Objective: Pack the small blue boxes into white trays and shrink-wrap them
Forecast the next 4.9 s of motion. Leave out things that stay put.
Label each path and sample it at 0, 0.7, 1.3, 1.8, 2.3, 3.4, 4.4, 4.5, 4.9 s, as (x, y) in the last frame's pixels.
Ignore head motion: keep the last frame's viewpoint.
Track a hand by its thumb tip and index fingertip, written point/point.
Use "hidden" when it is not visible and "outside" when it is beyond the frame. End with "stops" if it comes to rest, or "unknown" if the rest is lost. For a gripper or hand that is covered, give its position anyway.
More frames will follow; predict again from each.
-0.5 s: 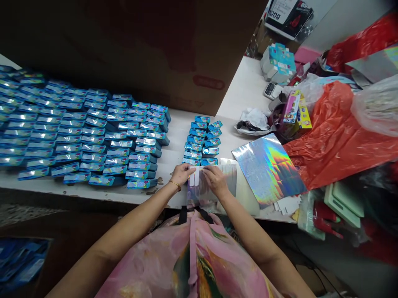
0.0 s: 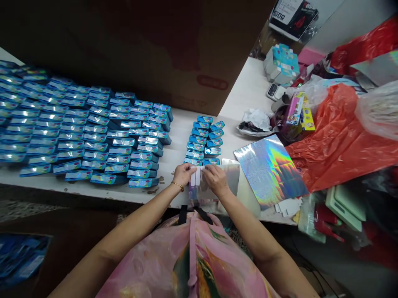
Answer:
holographic sticker sheet: (213, 185) (204, 187) (204, 187) (204, 187) (212, 191) (208, 177) stops
holographic sticker strip: hidden hidden hidden hidden hidden (196, 150) (191, 137) (191, 137) (194, 137)
left hand: (197, 168)/(195, 168) (187, 152)/(184, 147) (185, 143)/(183, 139) (186, 146)/(186, 142) (205, 173)/(206, 171) (189, 153)/(191, 151) (186, 135)/(185, 137) stops
right hand: (206, 174)/(202, 171) (201, 150)/(200, 151) (199, 144)/(197, 147) (201, 151)/(196, 146) (212, 177)/(210, 177) (206, 148)/(206, 151) (199, 137)/(199, 140) (199, 137)/(199, 140) (201, 142)/(197, 138)

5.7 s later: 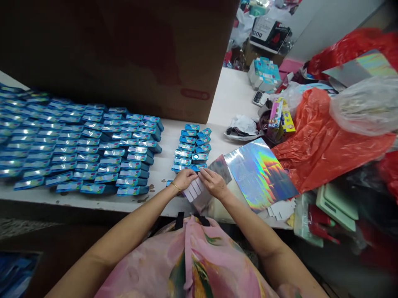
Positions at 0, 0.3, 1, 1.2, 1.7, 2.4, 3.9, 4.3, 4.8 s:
holographic sticker sheet: (206, 184) (204, 182) (207, 186) (207, 186) (207, 186) (205, 190) (185, 182) stops
holographic sticker strip: hidden hidden (179, 149) (181, 143) (183, 139) (187, 139) hidden hidden hidden
holographic sticker strip: hidden hidden hidden hidden hidden hidden (179, 149) (179, 135) (182, 130)
left hand: (198, 176)/(196, 180) (192, 172)/(191, 174) (176, 147)/(175, 144) (177, 141)/(174, 137) (178, 138)/(176, 135) (194, 174)/(193, 172) (175, 154)/(177, 153) (176, 137)/(176, 135) (177, 131)/(175, 128)
right hand: (204, 181)/(197, 176) (206, 178)/(204, 179) (188, 147)/(188, 150) (188, 141)/(188, 144) (189, 138)/(189, 141) (205, 169)/(202, 163) (190, 148)/(190, 151) (186, 139)/(187, 142) (189, 131)/(190, 134)

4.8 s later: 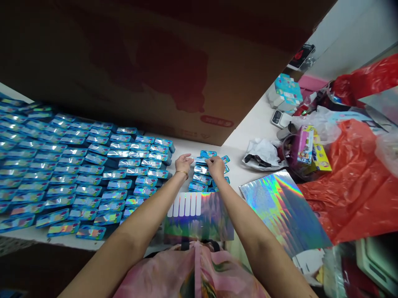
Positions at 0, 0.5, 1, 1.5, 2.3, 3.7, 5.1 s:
holographic sticker sheet: (199, 217) (199, 217) (198, 212) (202, 211) (204, 208) (204, 208) (276, 223)
holographic sticker strip: hidden hidden hidden (212, 189) (209, 160) (208, 153) (213, 157)
left hand: (194, 159)/(191, 154) (194, 161)/(192, 158) (201, 192)/(197, 196) (198, 186)/(197, 188) (202, 154)/(204, 158) (199, 154)/(198, 153) (189, 211)/(190, 194)
right hand: (208, 159)/(207, 161) (213, 159)/(211, 158) (206, 195)/(202, 190) (216, 186)/(214, 189) (217, 161)/(216, 162) (214, 152)/(212, 150) (293, 225)/(293, 224)

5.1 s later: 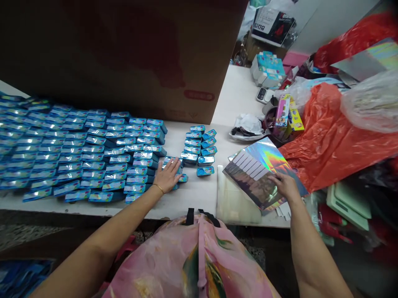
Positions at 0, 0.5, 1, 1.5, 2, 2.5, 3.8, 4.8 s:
holographic sticker sheet: (256, 178) (250, 174) (245, 171) (247, 184) (228, 195) (244, 190) (231, 192) (231, 193)
bunch of small blue boxes: (173, 171) (163, 171) stops
bunch of small blue boxes: (192, 147) (192, 146) (173, 138) (175, 142) stops
holographic sticker strip: hidden hidden hidden hidden hidden hidden (201, 171) (208, 166)
left hand: (180, 175)/(181, 162) (202, 144)/(201, 134) (196, 133)/(194, 123) (248, 178)/(244, 180) (235, 178)/(230, 183) (236, 175)/(234, 178) (196, 172)/(191, 167) (223, 186)/(221, 177)
right hand: (269, 176)/(271, 178) (260, 175)/(262, 179) (262, 175)/(265, 181) (261, 181)/(252, 172) (244, 180)/(239, 171) (254, 187)/(251, 187) (208, 168)/(209, 171) (244, 175)/(239, 172)

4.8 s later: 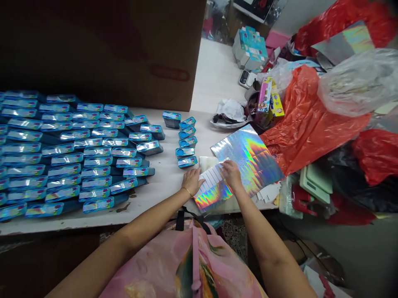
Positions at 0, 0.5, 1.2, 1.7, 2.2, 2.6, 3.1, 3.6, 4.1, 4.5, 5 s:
holographic sticker sheet: (213, 186) (213, 190) (209, 187) (209, 187) (209, 187) (209, 187) (209, 187) (209, 186) (205, 184) (211, 183) (203, 184)
holographic sticker strip: hidden hidden (197, 166) (180, 156) (181, 154) (183, 152) (185, 152) hidden hidden hidden hidden
holographic sticker strip: hidden hidden hidden hidden hidden hidden hidden hidden hidden (218, 163) (193, 152)
left hand: (204, 180)/(203, 171) (206, 173)/(206, 174) (185, 167)/(187, 163) (173, 156)/(169, 152) (174, 153)/(171, 149) (170, 154)/(169, 151) (178, 161)/(172, 157) (213, 170)/(213, 165) (214, 166)/(214, 167) (208, 158)/(211, 156) (175, 147)/(184, 149)
right hand: (225, 167)/(220, 164) (222, 172)/(217, 167) (207, 164)/(206, 167) (188, 153)/(189, 155) (187, 151)/(188, 153) (194, 158)/(188, 152) (201, 166)/(195, 160) (221, 164)/(218, 159) (228, 171)/(228, 172) (228, 158)/(228, 162) (195, 150)/(199, 152)

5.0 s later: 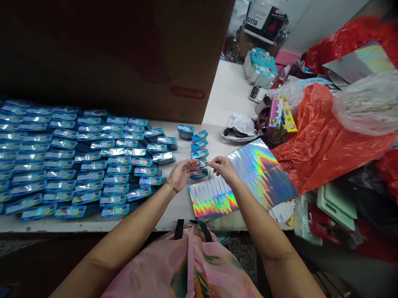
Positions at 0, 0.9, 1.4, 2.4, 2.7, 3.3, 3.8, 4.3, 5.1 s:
holographic sticker strip: (206, 164) (194, 156) (198, 154) (205, 149) (205, 149) hidden hidden hidden hidden
holographic sticker strip: hidden hidden hidden hidden hidden (236, 179) (200, 155) (192, 144) (196, 144)
left hand: (190, 159)/(198, 161) (190, 158)/(185, 153) (185, 158)/(186, 154) (220, 177)/(222, 171) (225, 179)/(224, 177) (223, 175)/(224, 171) (196, 154)/(193, 150) (187, 143)/(184, 137) (185, 150)/(190, 144)
right hand: (208, 163)/(212, 165) (202, 152)/(203, 154) (207, 157)/(201, 153) (243, 169)/(238, 165) (232, 177)/(228, 172) (243, 177)/(242, 179) (207, 153)/(207, 155) (201, 142)/(201, 144) (208, 149)/(203, 144)

